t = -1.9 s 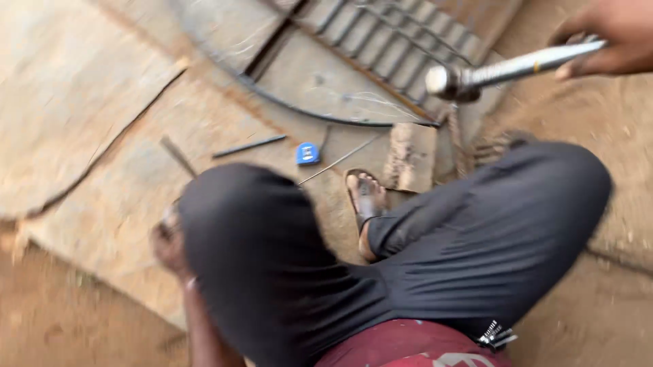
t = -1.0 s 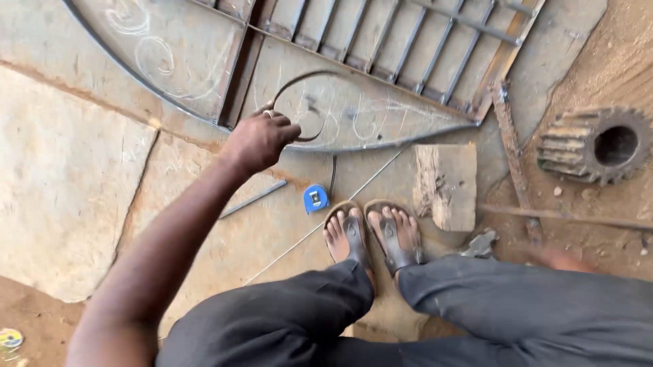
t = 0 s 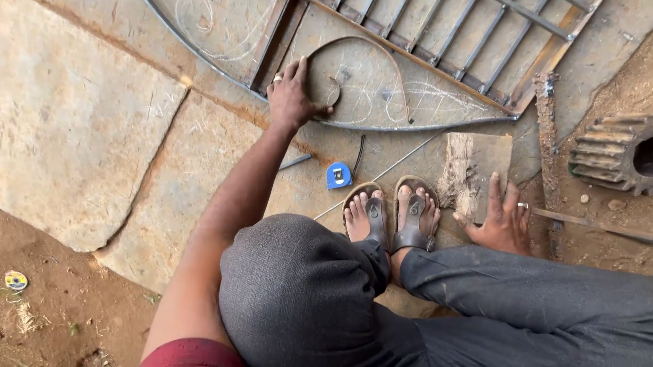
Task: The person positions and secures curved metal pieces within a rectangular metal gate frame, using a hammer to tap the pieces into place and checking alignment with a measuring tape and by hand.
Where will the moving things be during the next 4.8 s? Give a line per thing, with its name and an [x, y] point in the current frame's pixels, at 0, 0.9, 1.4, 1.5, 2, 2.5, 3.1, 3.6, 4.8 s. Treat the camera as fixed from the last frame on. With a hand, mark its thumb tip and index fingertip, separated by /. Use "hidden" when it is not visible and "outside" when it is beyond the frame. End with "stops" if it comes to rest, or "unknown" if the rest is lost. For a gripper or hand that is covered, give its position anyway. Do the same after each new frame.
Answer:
steel-handled hammer: [503, 250] [488, 245] [596, 262] [631, 219] [290, 92] [246, 58] outside [440, 84] [479, 72]
curled flat metal scroll: [349, 61] [337, 63] [330, 65] [327, 62] [303, 73] [302, 79] [318, 64] [325, 47] [312, 83]
left hand: [331, 117]/[297, 57] [320, 112]/[298, 105] [309, 107]/[295, 97] [306, 104]/[295, 96] [294, 106]/[295, 104] [298, 110]/[296, 103] [300, 97]/[290, 80] [299, 37]/[304, 35] [281, 80]/[281, 74]
right hand: [457, 222]/[500, 174] [388, 274]/[398, 244] [443, 254]/[453, 227] [483, 248]/[494, 217] [367, 118]/[351, 68] [328, 86]/[296, 48] [439, 42]/outside [497, 146]/[509, 94] [518, 133]/[528, 78]

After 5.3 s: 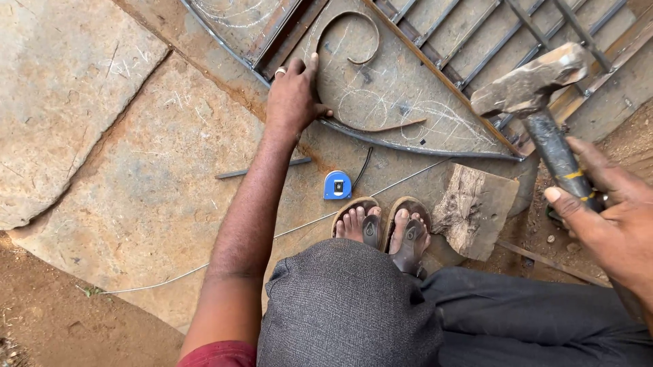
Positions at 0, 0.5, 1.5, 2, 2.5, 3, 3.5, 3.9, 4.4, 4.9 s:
steel-handled hammer: [555, 148] [532, 156] [515, 163] [499, 156] [468, 111] [420, 106] [424, 104] [402, 98] [393, 62] [375, 50]
curled flat metal scroll: [337, 80] [333, 67] [329, 83] [330, 83] [323, 80] [325, 76] [328, 71] [316, 70] [312, 88] [308, 92]
left hand: [330, 120]/[312, 52] [381, 129]/[332, 56] [402, 136]/[404, 133] [398, 136]/[399, 136] [389, 127]/[388, 123] [303, 64]/[302, 57] [299, 47]/[295, 51] [287, 49]/[287, 46] [285, 67]/[286, 65] [280, 72]/[280, 63]
right hand: [548, 195]/[570, 144] [535, 200]/[552, 150] [522, 211]/[534, 164] [499, 201]/[514, 152] [463, 159]/[488, 111] [413, 143]/[436, 107] [418, 142]/[439, 107] [401, 133]/[419, 95] [389, 97]/[406, 55] [375, 84]/[387, 42]

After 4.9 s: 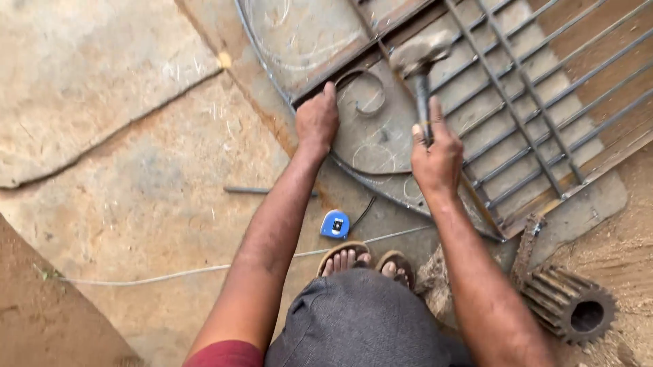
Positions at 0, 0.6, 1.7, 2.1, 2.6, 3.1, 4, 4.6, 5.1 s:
steel-handled hammer: [423, 102] [458, 131] [529, 113] [507, 83] [493, 110] [436, 118] [430, 118] [389, 121] [449, 152]
curled flat metal scroll: [347, 122] [348, 124] [362, 121] [360, 125] [362, 126] [363, 124] [361, 118] [353, 119] [364, 104]
left hand: [327, 100]/[328, 91] [328, 99]/[329, 93] [337, 113]/[339, 86] [338, 116]/[336, 86] [338, 117]/[338, 88] [339, 115]/[340, 87] [337, 107]/[338, 81] [331, 109]/[328, 80] [378, 93]/[357, 48]
right hand: [416, 130]/[436, 99] [444, 153]/[466, 124] [474, 144]/[500, 120] [474, 130]/[518, 100] [465, 151]/[490, 133] [426, 156]/[451, 124] [420, 156]/[445, 131] [395, 149]/[411, 123] [439, 174]/[449, 158]

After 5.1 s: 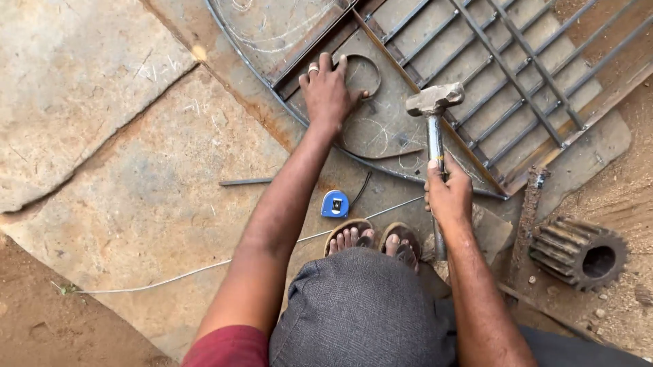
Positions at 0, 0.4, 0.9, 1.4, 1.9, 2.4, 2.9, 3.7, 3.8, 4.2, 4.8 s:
steel-handled hammer: [436, 143] [424, 146] [453, 186] stops
curled flat metal scroll: [352, 107] [351, 103] [404, 135] outside outside outside hidden [362, 275] [364, 236] [338, 142] [340, 138]
left hand: [364, 95]/[341, 55] [365, 86]/[348, 54] [388, 110]/[403, 102] outside/[572, 301] outside outside outside [363, 228]/[354, 206] [343, 195]/[339, 187] [321, 150]/[323, 148] [331, 136]/[317, 129]
right hand: [429, 165]/[438, 150] [423, 171]/[430, 151] [436, 146]/[454, 113] outside outside outside outside/[591, 366] [467, 194]/[475, 175] [497, 173]/[503, 161] [383, 183]/[397, 161] [387, 169]/[393, 159]

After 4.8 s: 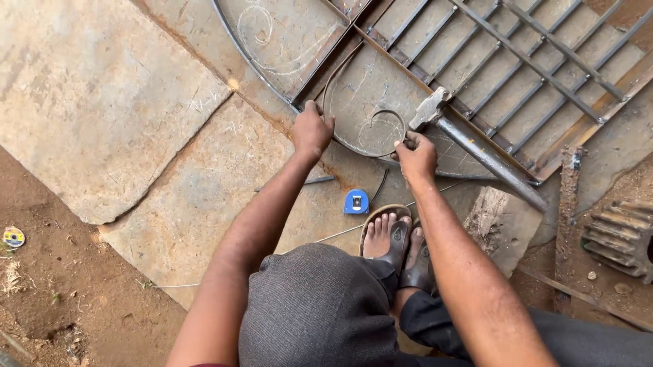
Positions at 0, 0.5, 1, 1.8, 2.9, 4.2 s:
steel-handled hammer: [471, 145] [471, 145] [471, 145] [471, 145] [462, 131] outside
blue tape measure: [356, 202] [356, 202] [356, 202] [356, 202] [352, 204] [287, 230]
long thin metal wire: [296, 248] [296, 248] [296, 248] [296, 248] [296, 248] [199, 366]
left hand: [333, 117]/[319, 112] [324, 107]/[317, 88] [325, 101]/[323, 89] [322, 81]/[333, 50] [353, 205]/[355, 180] [284, 277]/[281, 261]
right hand: [396, 141]/[403, 130] [397, 136]/[404, 130] [399, 138]/[408, 127] [401, 133]/[406, 125] [445, 133]/[458, 115] outside

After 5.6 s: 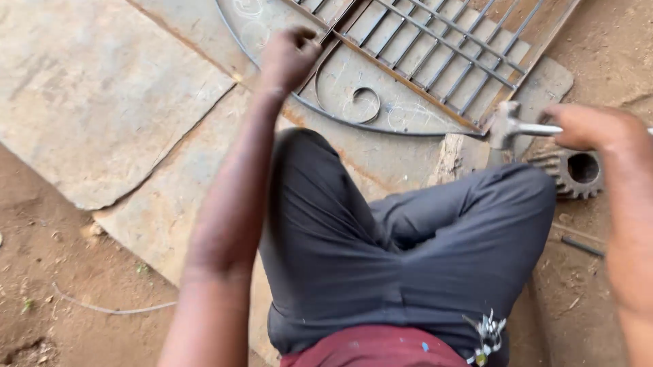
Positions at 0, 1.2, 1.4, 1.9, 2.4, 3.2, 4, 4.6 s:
steel-handled hammer: [531, 128] [443, 94] [443, 94] [443, 94] [443, 94] [434, 97] stops
curled flat metal scroll: [335, 97] [337, 103] [336, 108] [338, 103] [341, 97] [335, 91] [336, 77] [337, 78]
left hand: [315, 45]/[312, 36] [320, 70]/[318, 48] [322, 71]/[318, 56] [321, 68]/[317, 51] [322, 63]/[317, 46] [318, 63]/[314, 47] [289, 44]/[295, 39] [324, 50]/[322, 28]
right hand: [558, 140]/[540, 126] [373, 106]/[387, 80] [378, 115]/[391, 91] [381, 104]/[389, 91] [452, 44]/[455, 38] [432, 104]/[438, 94] [433, 103]/[439, 88] [433, 101]/[433, 87]

